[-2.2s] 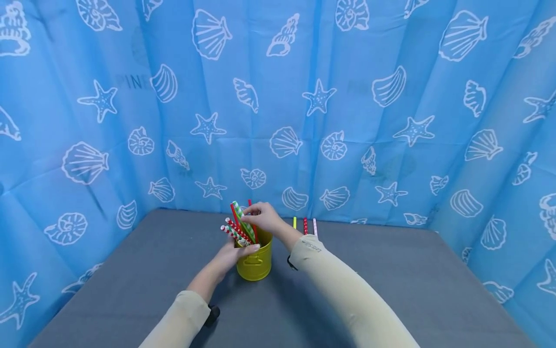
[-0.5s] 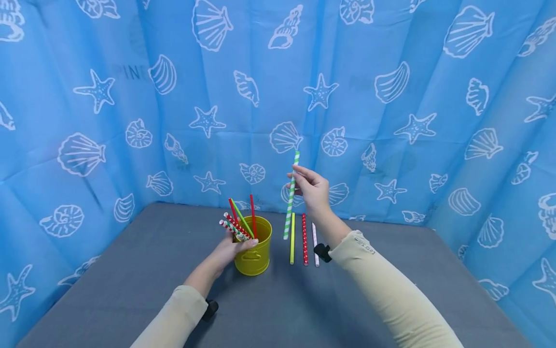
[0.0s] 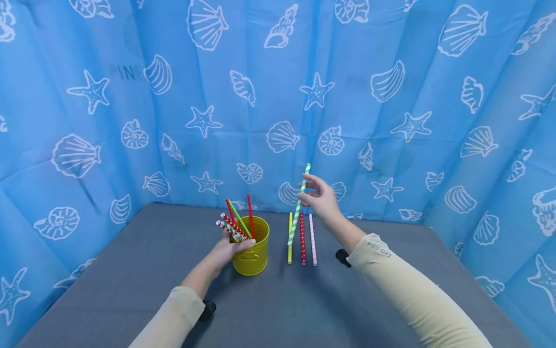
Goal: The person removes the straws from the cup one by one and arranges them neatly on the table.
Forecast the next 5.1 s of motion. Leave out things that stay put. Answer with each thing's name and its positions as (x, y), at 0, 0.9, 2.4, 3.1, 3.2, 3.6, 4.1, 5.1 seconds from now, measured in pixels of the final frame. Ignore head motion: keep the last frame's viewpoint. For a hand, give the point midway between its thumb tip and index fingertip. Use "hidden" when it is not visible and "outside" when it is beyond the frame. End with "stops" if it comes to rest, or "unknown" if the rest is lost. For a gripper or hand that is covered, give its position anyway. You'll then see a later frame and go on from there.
light green and white striped straw: (299, 205) (321, 226) (321, 239) (319, 239) (320, 239) (324, 239) stops
right hand: (306, 184) (327, 206) (323, 225) (323, 235) stops

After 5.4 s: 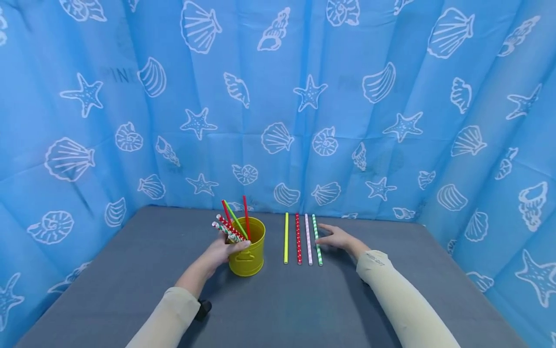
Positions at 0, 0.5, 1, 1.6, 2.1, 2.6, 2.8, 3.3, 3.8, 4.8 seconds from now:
red straw with white dots: (228, 226) (228, 226) (228, 226) (228, 226) (228, 226) (227, 227) (227, 227) (236, 226) (251, 221) (288, 203)
left hand: (244, 235) (245, 236) (245, 238) (247, 235) (247, 235) (249, 237) (249, 236) (250, 236) (249, 227) (251, 226)
right hand: (323, 233) (316, 218) (284, 215) (247, 222) (233, 227) (234, 230) (233, 231) (237, 232) (253, 212) (297, 177)

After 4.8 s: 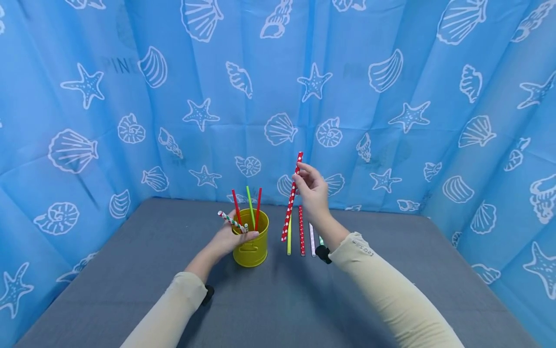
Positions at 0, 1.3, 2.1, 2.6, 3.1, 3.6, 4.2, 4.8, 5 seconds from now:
red straw with white dots: (292, 196) (329, 218) (335, 232) stops
right hand: (301, 170) (331, 200) (337, 217) (332, 219) (332, 220) (334, 226) (334, 226) (340, 223) (342, 221)

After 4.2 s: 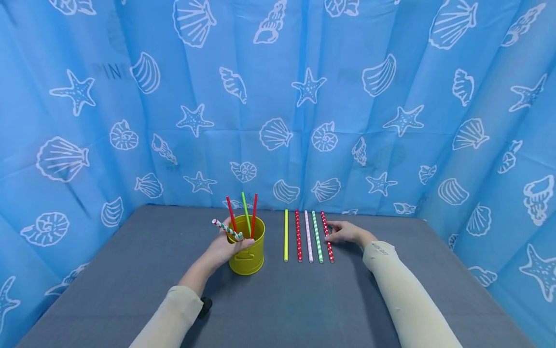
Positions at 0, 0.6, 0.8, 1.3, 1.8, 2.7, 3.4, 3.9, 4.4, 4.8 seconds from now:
red and white striped straw: (224, 227) (224, 227) (224, 227) (224, 227) (224, 227) (224, 227) (223, 229) (224, 228) (235, 225) (248, 223)
right hand: (331, 230) (336, 227) (339, 226) (339, 218) (314, 213) (243, 226) (231, 232) (230, 232) (235, 232) (245, 222)

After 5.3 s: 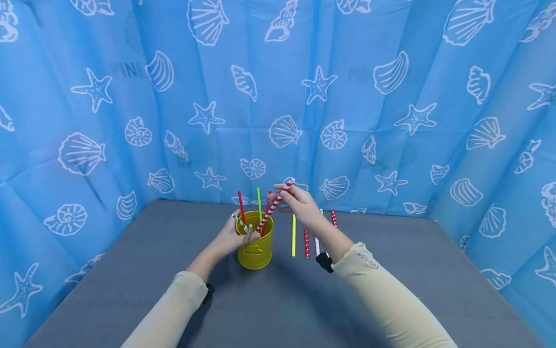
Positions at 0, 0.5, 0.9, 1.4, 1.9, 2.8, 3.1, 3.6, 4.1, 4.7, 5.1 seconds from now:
red and white striped straw: (273, 208) (314, 190) (317, 210) (320, 222) (333, 229) (352, 234) (350, 235) stops
right hand: (281, 191) (328, 165) (324, 183) (320, 202) (334, 212) (352, 221) (350, 222) (346, 222) (348, 228) stops

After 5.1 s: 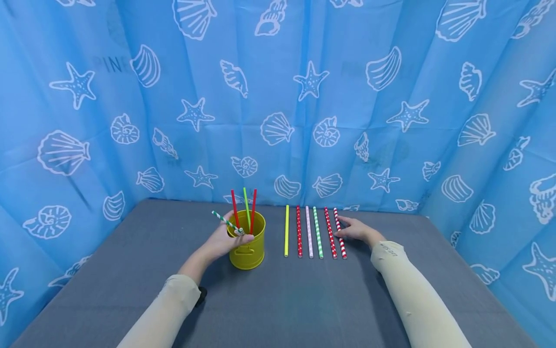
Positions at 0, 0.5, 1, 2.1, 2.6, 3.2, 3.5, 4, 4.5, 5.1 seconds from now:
dark green and white striped straw: (241, 232) (241, 232) (241, 232) (241, 232) (241, 232) (238, 235) (240, 236) (257, 225) (279, 208) (305, 239)
right hand: (342, 225) (344, 225) (349, 221) (289, 218) (259, 228) (241, 235) (242, 236) (262, 217) (300, 184) (312, 194)

